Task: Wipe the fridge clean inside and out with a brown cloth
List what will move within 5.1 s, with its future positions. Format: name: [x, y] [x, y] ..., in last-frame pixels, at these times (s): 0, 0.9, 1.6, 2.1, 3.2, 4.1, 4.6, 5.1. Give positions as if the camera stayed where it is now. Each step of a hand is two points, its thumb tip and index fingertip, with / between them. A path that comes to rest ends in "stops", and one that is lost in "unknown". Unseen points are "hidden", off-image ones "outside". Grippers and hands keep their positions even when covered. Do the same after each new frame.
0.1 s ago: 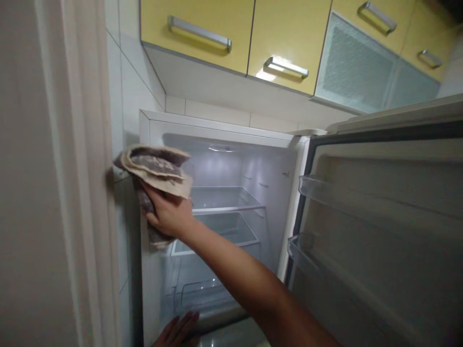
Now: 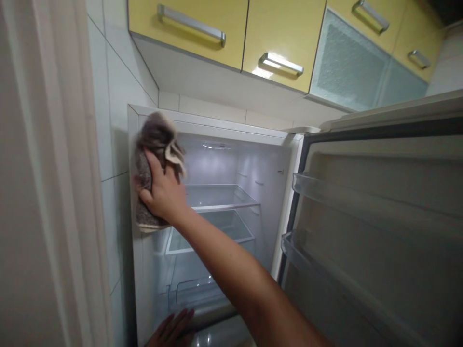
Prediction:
brown patterned cloth: [158, 162] [257, 181] [262, 207] [260, 192] [260, 221] [279, 224] [288, 163] [241, 114]
right hand: [135, 185]/[147, 156] [253, 192]/[253, 177] [259, 208]/[257, 200] [254, 190]/[252, 186] [258, 239]/[250, 228] [269, 240]/[281, 224] [275, 186]/[287, 167] [234, 135]/[231, 109]

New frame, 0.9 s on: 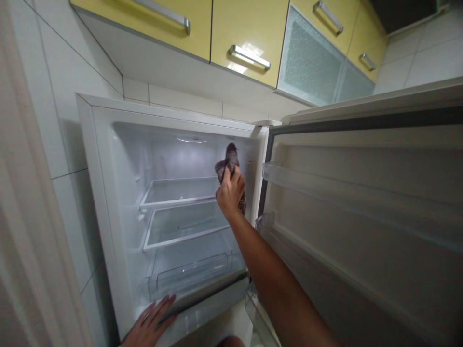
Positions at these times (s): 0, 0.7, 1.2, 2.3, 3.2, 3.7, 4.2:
brown patterned cloth: [231, 172] [237, 196] [235, 182] [237, 209] [252, 210] [258, 154] [208, 107]
right hand: [226, 182]/[227, 168] [234, 197]/[233, 190] [229, 180]/[228, 177] [234, 225]/[227, 216] [244, 224]/[254, 210] [246, 176]/[257, 158] [202, 128]/[198, 102]

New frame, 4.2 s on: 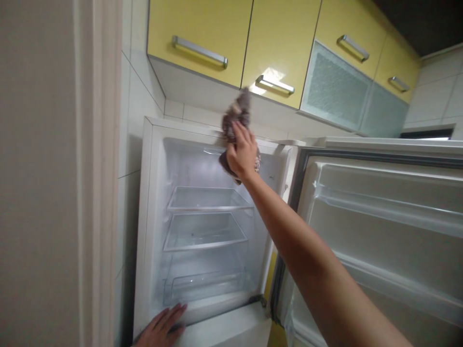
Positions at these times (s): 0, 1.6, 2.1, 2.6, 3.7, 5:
brown patterned cloth: [238, 127] hidden [220, 209] hidden [183, 206] [220, 219]
left hand: outside/[186, 330] [163, 173]/[158, 149] [165, 188]/[156, 166] [162, 193]/[155, 171] [162, 194]/[156, 174] [161, 195]/[157, 175]

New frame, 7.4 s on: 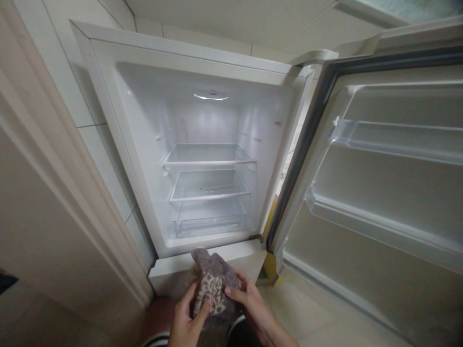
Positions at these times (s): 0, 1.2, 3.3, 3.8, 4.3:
brown patterned cloth: [215, 287] [196, 300] [221, 69] [101, 64] [152, 226]
left hand: [213, 297]/[205, 284] [177, 303]/[189, 294] [255, 55]/[240, 45] [135, 92]/[77, 42] [163, 233]/[148, 225]
right hand: [229, 290]/[227, 267] [216, 303]/[207, 290] unknown

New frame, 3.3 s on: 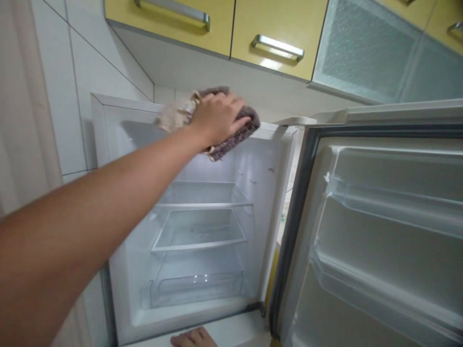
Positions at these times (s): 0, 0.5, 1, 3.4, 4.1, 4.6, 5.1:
brown patterned cloth: [217, 125] [107, 121] [119, 290] outside [221, 292] [174, 296] [214, 331]
clear plastic fridge drawer: [197, 288] [197, 288] [197, 288] outside outside outside outside
left hand: [246, 118]/[234, 109] [133, 142]/[90, 105] [132, 300]/[114, 287] outside [228, 295]/[229, 282] [172, 307]/[184, 288] outside/[216, 339]

